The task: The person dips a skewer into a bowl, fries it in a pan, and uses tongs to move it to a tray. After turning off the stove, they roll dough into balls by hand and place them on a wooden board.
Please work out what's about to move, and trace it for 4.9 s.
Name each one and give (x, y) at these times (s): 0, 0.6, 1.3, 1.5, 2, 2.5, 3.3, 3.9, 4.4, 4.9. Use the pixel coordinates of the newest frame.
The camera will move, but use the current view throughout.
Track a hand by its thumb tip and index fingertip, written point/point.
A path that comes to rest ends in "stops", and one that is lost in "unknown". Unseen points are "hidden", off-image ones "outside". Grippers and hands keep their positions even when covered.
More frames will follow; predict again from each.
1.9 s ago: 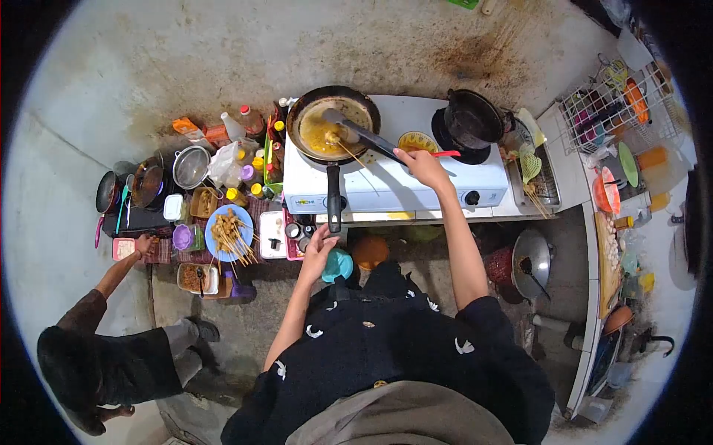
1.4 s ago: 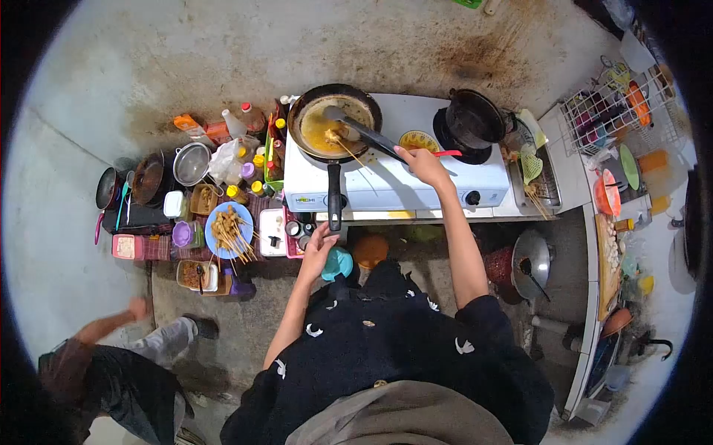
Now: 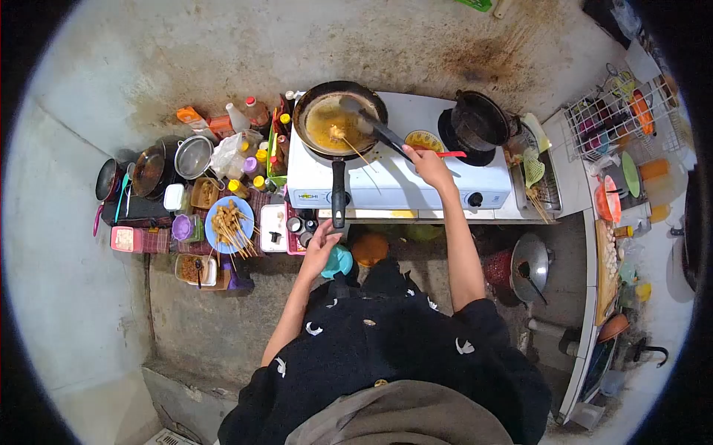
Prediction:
black kitchen tongs: (378, 126) (373, 125) (373, 128) (375, 129) (371, 128) (373, 125) (374, 119) (366, 126) (362, 124) (368, 123)
right hand: (405, 146)/(414, 166) (404, 147)/(413, 165) (407, 147)/(417, 165) (407, 146)/(417, 165) (403, 149)/(413, 166) (401, 149)/(410, 168) (399, 148)/(405, 165) (397, 148)/(406, 167) (389, 147)/(396, 161) (395, 144)/(403, 167)

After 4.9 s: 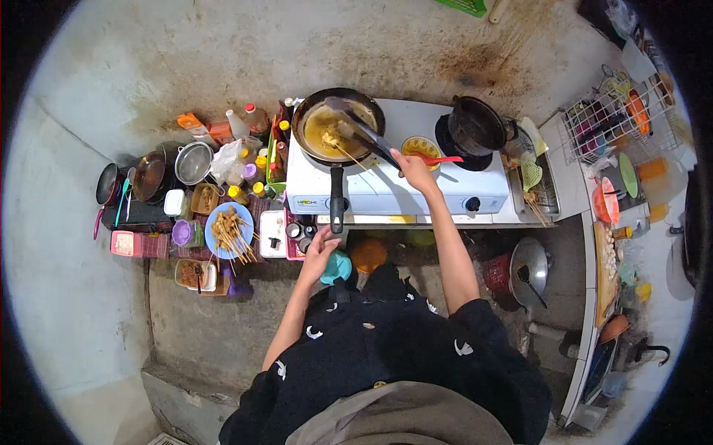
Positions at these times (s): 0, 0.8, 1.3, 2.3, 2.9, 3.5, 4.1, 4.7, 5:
black kitchen tongs: (365, 129) (373, 125) (373, 130) (370, 136) (375, 133) (369, 135) (365, 151) stops
right hand: (393, 150)/(401, 172) (395, 148)/(403, 169) (397, 150)/(406, 170) (400, 157)/(408, 176) (400, 155)/(408, 174) (399, 158)/(409, 174) (390, 168)/(405, 163) (387, 169)/(401, 154) (390, 170)/(406, 157)

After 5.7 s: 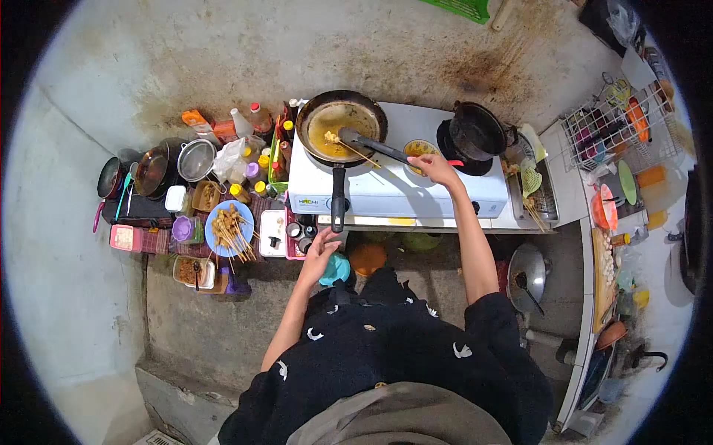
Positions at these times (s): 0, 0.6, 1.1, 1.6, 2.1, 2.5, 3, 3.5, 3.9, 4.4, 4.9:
black kitchen tongs: (377, 146) (384, 144) (378, 156) (382, 155) (383, 146) (382, 145) (376, 139) (385, 142) (391, 144) (552, 165) (547, 211)
battered bamboo skewer: (349, 148) (358, 135) (351, 147) (352, 147) (347, 152) stops
left hand: (335, 245)/(331, 228) (335, 244)/(331, 227) (335, 244)/(332, 228) (334, 244)/(332, 228) (335, 244)/(332, 228) (335, 245)/(331, 228) (334, 245)/(331, 229) (330, 248)/(326, 230) (367, 273)/(370, 262) (437, 272)/(441, 262) (509, 292)/(508, 283)
right hand: (408, 159)/(415, 168) (406, 166)/(419, 156) (400, 180)/(413, 164) (404, 177)/(418, 167) (401, 168)/(415, 161) (399, 165)/(413, 156) (402, 155)/(410, 170) (401, 165)/(415, 157) (409, 175)/(421, 171) (556, 205)/(559, 202) (549, 231)/(556, 230)

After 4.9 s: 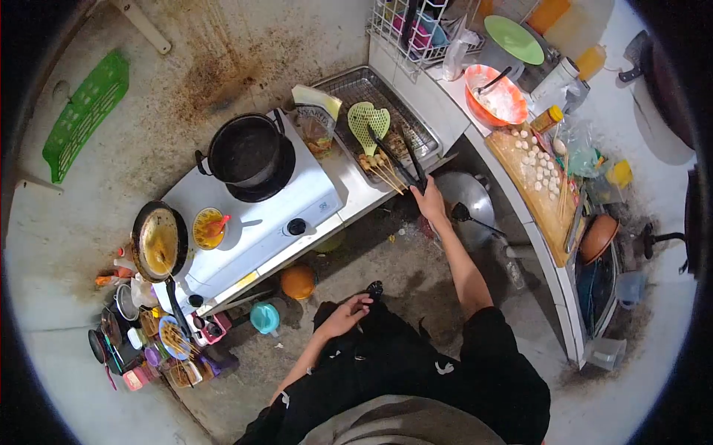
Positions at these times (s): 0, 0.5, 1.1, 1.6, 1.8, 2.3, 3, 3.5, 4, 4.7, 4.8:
black kitchen tongs: (402, 158) (398, 143) (385, 135) (387, 134) (392, 140) (394, 142) (516, 114) stops
left hand: (366, 310)/(369, 295) (357, 275)/(359, 261) (295, 226)/(302, 238) (293, 228)/(306, 231) (297, 227)/(306, 232) (299, 227)/(305, 235) (385, 202)/(387, 186) (465, 196)/(467, 177) (525, 97)/(522, 90) (502, 112)/(499, 99) (501, 116)/(496, 104)
right hand: (413, 186)/(428, 174) (408, 172)/(423, 159) (406, 156)/(414, 147) (405, 158)/(413, 147) (407, 172)/(425, 160) (406, 174)/(425, 164) (433, 191)/(430, 187) (541, 177)/(539, 169) (567, 120)/(564, 111) (498, 115)/(492, 110) (499, 115)/(494, 110)

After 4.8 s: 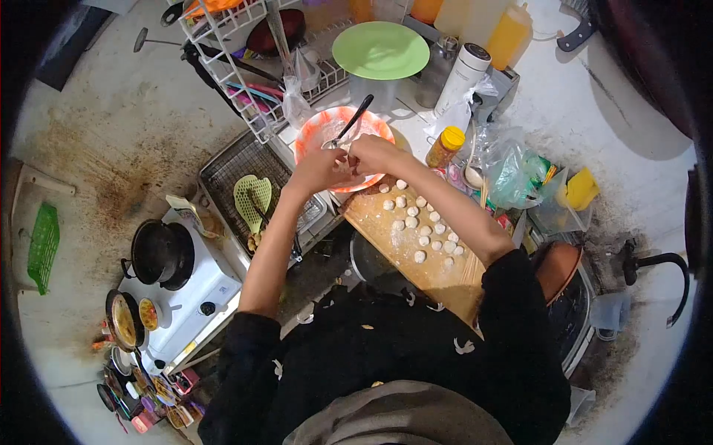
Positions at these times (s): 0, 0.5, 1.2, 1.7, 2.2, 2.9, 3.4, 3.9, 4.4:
small piece of white dough: hidden (354, 159) (331, 168) hidden hidden hidden hidden hidden hidden
left hand: (350, 177)/(347, 161) (349, 179)/(347, 168) (318, 117)/(348, 104) (318, 161)/(364, 133) (348, 196)/(404, 188) (370, 194)/(409, 190) (353, 190)/(393, 174) (369, 201)/(398, 192) (372, 218)/(399, 205)
right hand: (360, 169)/(354, 164) (366, 165)/(364, 158) (334, 171)/(334, 162) (303, 215)/(325, 142) (306, 239)/(333, 169) (325, 251)/(353, 174) (333, 266)/(353, 186) (354, 228)/(375, 166) (359, 205)/(381, 165)

